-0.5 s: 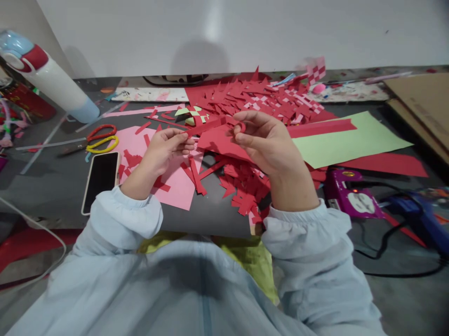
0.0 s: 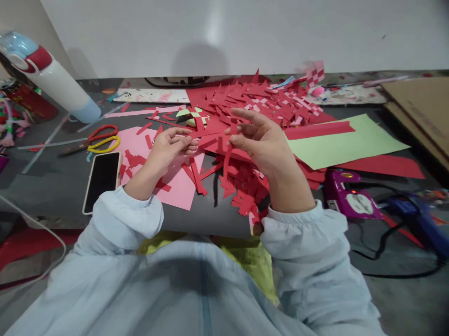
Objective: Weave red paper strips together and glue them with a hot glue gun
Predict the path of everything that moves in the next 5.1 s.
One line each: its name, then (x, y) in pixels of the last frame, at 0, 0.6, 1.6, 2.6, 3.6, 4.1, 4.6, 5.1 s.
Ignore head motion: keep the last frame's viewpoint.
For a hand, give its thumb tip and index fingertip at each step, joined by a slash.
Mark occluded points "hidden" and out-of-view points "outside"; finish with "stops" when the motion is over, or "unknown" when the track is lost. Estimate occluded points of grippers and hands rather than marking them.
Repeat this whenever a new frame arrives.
folded red paper strip: (209, 132) (204, 125) (209, 126) (207, 125) (213, 141) (210, 141) stops
folded red paper strip: (227, 161) (225, 161) (216, 156) (240, 164) (240, 163) (243, 164) (240, 164) (238, 166)
left hand: (191, 138)/(190, 135) (193, 132)/(188, 136) (195, 131)/(188, 136) (190, 127)/(183, 134) (200, 151)/(207, 142) (201, 151)/(206, 141) (201, 152)/(207, 140) (198, 149)/(203, 141)
right hand: (227, 140)/(231, 114) (220, 145)/(226, 128) (212, 156)/(215, 145) (227, 139)/(227, 122) (228, 139)/(232, 136) (227, 141)/(231, 137) (225, 140)/(228, 139) (220, 143)/(224, 142)

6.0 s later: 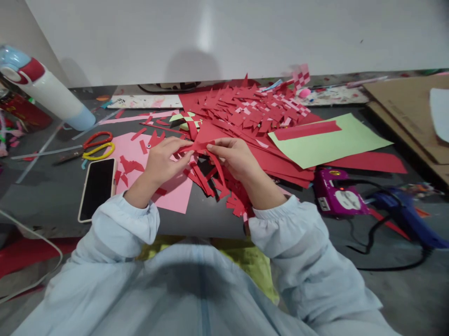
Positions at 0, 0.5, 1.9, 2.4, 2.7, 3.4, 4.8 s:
folded red paper strip: (196, 147) (196, 146) (195, 148) (193, 145) (193, 145) (195, 147) (200, 137)
folded red paper strip: (218, 168) (220, 166) (220, 170) (222, 168) (222, 169) (223, 167) (261, 160)
right hand: (204, 147)/(208, 148) (203, 146)/(207, 147) (203, 149)/(205, 149) (204, 147)/(208, 148) (203, 147)/(207, 148) (207, 145)/(210, 146) (236, 126)/(239, 123)

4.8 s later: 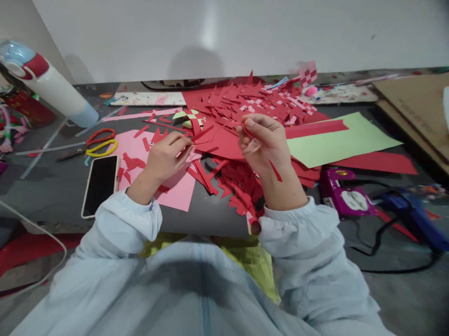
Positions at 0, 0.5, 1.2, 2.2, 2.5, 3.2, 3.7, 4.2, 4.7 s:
folded red paper strip: (203, 134) (204, 135) (206, 134) (205, 141) (205, 142) (205, 141) (209, 143) (212, 149) (213, 147)
folded red paper strip: (267, 158) (266, 157) (220, 169) (208, 165) (208, 165) (203, 172) (197, 168) (193, 164) (194, 157)
left hand: (190, 147)/(191, 146) (191, 148)/(192, 148) (193, 149)/(194, 147) (199, 146)/(196, 142) (200, 148)/(196, 151) (200, 145)/(193, 146) (206, 155)/(202, 160) (208, 152)/(201, 157) (205, 149)/(199, 154)
right hand: (242, 122)/(244, 120) (245, 120)/(247, 118) (205, 146)/(207, 142) (209, 142)/(210, 144) (208, 143)/(210, 144) (208, 144)/(212, 147) (207, 144)/(210, 148) (216, 141)/(218, 144) (218, 142)/(220, 143)

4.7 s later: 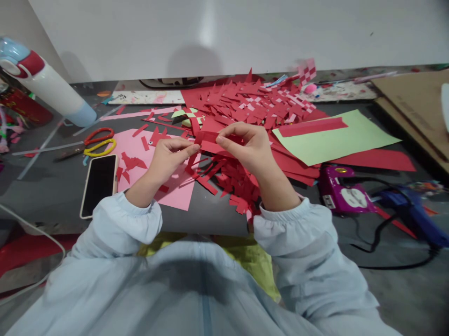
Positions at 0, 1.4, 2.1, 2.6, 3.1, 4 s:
folded red paper strip: (193, 156) (191, 164) (192, 169) (191, 171) (195, 168) (198, 156)
right hand: (217, 140)/(219, 142) (212, 146)/(214, 137) (208, 148)/(209, 152) (205, 147)/(206, 152) (204, 147)/(205, 153) (210, 135)/(212, 140)

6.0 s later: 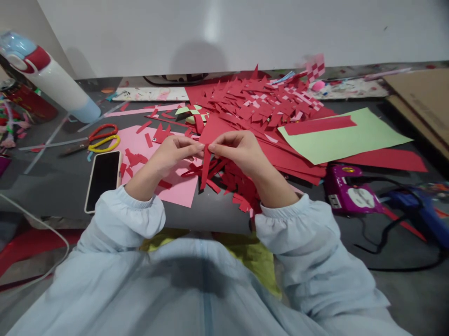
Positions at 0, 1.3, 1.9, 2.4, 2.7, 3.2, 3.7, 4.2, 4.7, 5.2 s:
folded red paper strip: (213, 148) (209, 144) (192, 124) (194, 124) (195, 124) (198, 114) (213, 131) (214, 138) stops
folded red paper strip: (205, 170) (194, 170) (189, 153) (189, 154) (191, 152) (185, 143) (192, 155) (195, 157) stops
folded red paper strip: hidden hidden (196, 172) (195, 173) (193, 176) (234, 144) (248, 120) (243, 123) stops
left hand: (208, 148)/(204, 152) (193, 147)/(188, 148) (181, 131)/(176, 132) (183, 131)/(179, 135) (182, 131)/(179, 134) (182, 124)/(177, 129) (192, 136)/(191, 137) (197, 143)/(198, 144) stops
right hand: (205, 149)/(212, 152) (217, 138)/(221, 140) (200, 163)/(200, 165) (190, 171)/(191, 171) (185, 180)/(186, 175) (225, 131)/(226, 131) (265, 110)/(272, 105) (254, 116)/(265, 111) stops

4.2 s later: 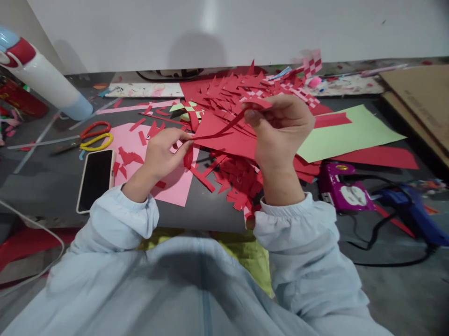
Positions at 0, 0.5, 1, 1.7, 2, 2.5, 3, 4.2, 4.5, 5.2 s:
folded red paper strip: (188, 156) (188, 157) (189, 158) (189, 158) (190, 159) (191, 159) (191, 160) (187, 166) stops
folded red paper strip: (235, 121) (233, 121) (234, 122) (230, 123) (214, 128) (204, 137) (201, 143) (196, 151) (193, 155) (197, 155)
left hand: (190, 142)/(191, 143) (191, 143)/(192, 143) (190, 144)/(192, 143) (191, 144)/(192, 143) (192, 144)/(193, 144) (192, 145)/(194, 144) (193, 147)/(194, 146) (195, 136)/(188, 143) (196, 137)/(190, 146) (204, 144)/(196, 147)
right hand: (246, 114)/(258, 109) (244, 114)/(254, 110) (243, 115)/(256, 110) (235, 119)/(245, 113) (214, 133)/(220, 131) (203, 141)/(208, 133) (202, 142)/(202, 141) (201, 143)/(198, 133) (200, 145)/(197, 140) (204, 136)/(207, 139)

